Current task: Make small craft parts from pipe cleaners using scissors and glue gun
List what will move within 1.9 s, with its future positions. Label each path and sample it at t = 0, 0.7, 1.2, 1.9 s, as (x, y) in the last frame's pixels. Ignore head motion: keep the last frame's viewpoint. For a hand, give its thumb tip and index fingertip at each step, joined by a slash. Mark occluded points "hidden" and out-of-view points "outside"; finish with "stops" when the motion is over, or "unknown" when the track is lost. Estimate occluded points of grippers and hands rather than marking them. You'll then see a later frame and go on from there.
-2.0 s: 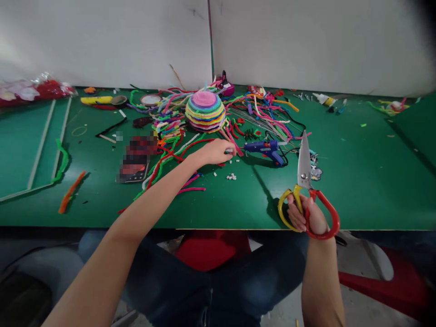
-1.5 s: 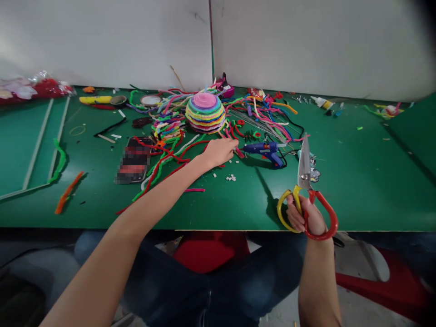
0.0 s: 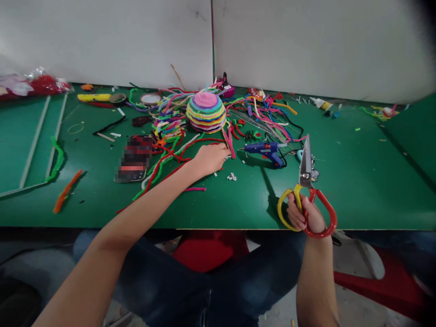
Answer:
left hand: (225, 158)/(230, 156) (235, 162)/(245, 161) (212, 168)/(214, 167) (179, 134)/(180, 135)

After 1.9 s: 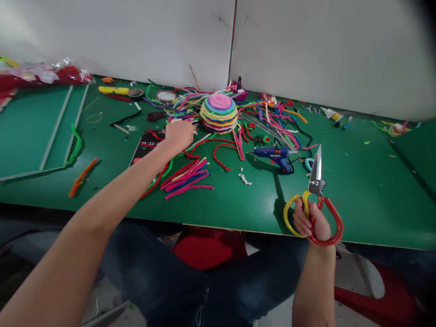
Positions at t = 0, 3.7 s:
scissors with red and yellow handles: (314, 197) (273, 215)
left hand: (192, 131)/(192, 132) (237, 164)/(234, 165)
right hand: (312, 202)/(300, 208) (270, 232)/(268, 233)

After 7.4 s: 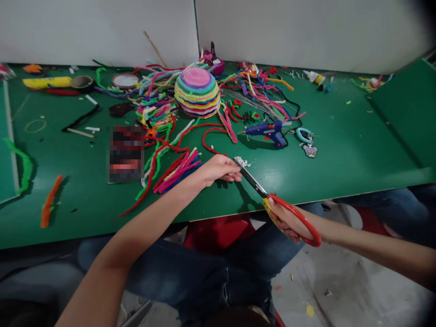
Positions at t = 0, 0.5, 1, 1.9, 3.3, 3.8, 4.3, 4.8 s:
scissors with red and yellow handles: hidden hidden (300, 189) (329, 185) (333, 171) stops
blue glue gun: (270, 131) (270, 131) (270, 131) (270, 131) hidden (269, 125) (281, 120) (269, 128)
pair of pink pipe cleaners: (172, 170) (172, 170) hidden hidden (185, 163) (166, 112) (208, 120) (210, 123)
left hand: (241, 168)/(240, 172) (240, 170)/(239, 173) (215, 135)/(212, 141) (237, 165)/(239, 160) (181, 170)/(180, 169) (176, 127)/(179, 127) (211, 130)/(216, 134) (218, 135)/(219, 141)

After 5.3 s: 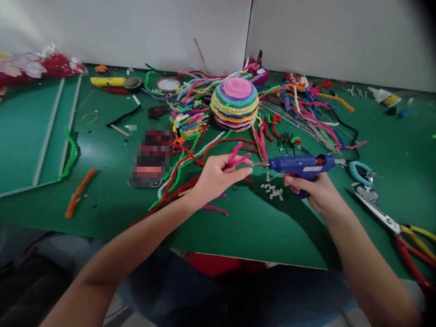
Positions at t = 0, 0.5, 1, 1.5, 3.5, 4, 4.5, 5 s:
blue glue gun: (301, 166) (299, 167) (300, 167) (301, 167) (420, 142) (329, 167) (323, 167) (323, 168)
pair of pink pipe cleaners: (235, 159) (235, 161) (234, 162) (233, 161) (297, 128) (243, 147) (253, 160) (253, 163)
left hand: (252, 170)/(251, 167) (251, 170)/(249, 171) (249, 170)/(247, 173) (249, 170)/(247, 171) (299, 141)/(292, 140) (252, 153)/(251, 161) (257, 165)/(262, 174) (258, 167)/(263, 175)
right hand: (283, 177)/(289, 179) (283, 179)/(286, 178) (283, 179)/(286, 178) (283, 178)/(286, 178) (372, 140)/(367, 144) (299, 173)/(308, 172) (300, 176)/(308, 175) (301, 177)/(311, 181)

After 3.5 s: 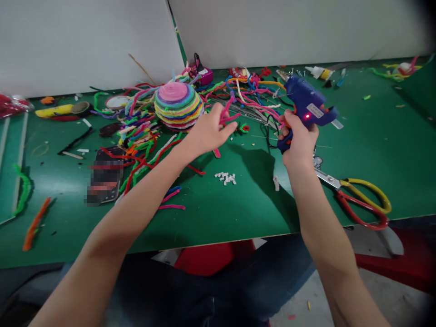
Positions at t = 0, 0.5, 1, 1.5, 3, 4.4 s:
blue glue gun: (307, 103) (251, 141) (251, 141) (251, 142) (254, 139) (254, 143)
pair of pink pipe cleaners: (226, 114) (171, 141) (184, 151) (186, 154) (188, 160) (192, 164)
left hand: (231, 126)/(229, 126) (176, 145)/(186, 153) (186, 154)/(198, 162) (188, 156)/(200, 163) (186, 154)/(183, 172) (190, 162)/(187, 175)
right hand: (284, 110)/(285, 115) (235, 154)/(242, 151) (237, 156)/(242, 154) (239, 157)/(245, 158) (242, 155)/(249, 155) (246, 160)/(251, 161)

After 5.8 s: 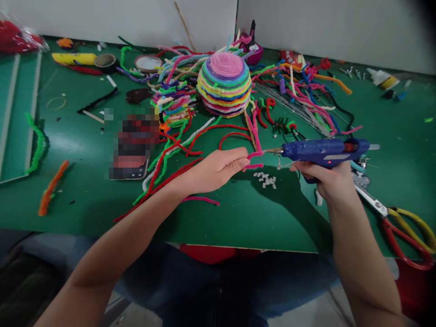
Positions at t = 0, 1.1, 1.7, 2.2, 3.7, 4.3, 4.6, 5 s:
blue glue gun: (323, 152) (323, 150) (321, 151) (318, 151) (341, 138) (317, 160) stops
pair of pink pipe cleaners: (250, 161) (249, 159) (249, 160) (249, 160) (247, 196) (238, 142) (241, 148) (245, 155)
left hand: (251, 160)/(239, 173) (249, 158)/(235, 170) (248, 159)/(235, 172) (249, 158)/(237, 171) (245, 197)/(231, 205) (240, 139)/(230, 158) (243, 147)/(231, 162) (246, 154)/(230, 168)
right hand: (295, 163)/(299, 162) (294, 162)/(299, 159) (291, 163)/(296, 160) (291, 162)/(297, 160) (312, 141)/(321, 137) (307, 169)/(326, 153) (296, 182)/(296, 173) (282, 179)/(275, 179)

